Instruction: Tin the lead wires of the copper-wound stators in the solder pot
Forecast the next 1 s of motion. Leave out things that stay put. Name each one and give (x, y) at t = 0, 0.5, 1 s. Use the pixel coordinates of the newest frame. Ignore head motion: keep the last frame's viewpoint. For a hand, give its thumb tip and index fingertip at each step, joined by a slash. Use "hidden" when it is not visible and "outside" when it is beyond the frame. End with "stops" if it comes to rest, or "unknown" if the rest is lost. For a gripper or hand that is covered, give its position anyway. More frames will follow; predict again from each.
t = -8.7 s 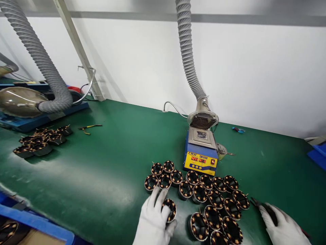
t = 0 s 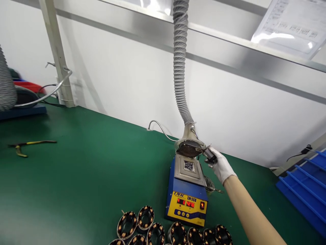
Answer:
copper-wound black stator: (210, 156) (218, 224) outside
right hand: (210, 148)/(207, 148) (206, 217)/(222, 199) outside/(212, 241)

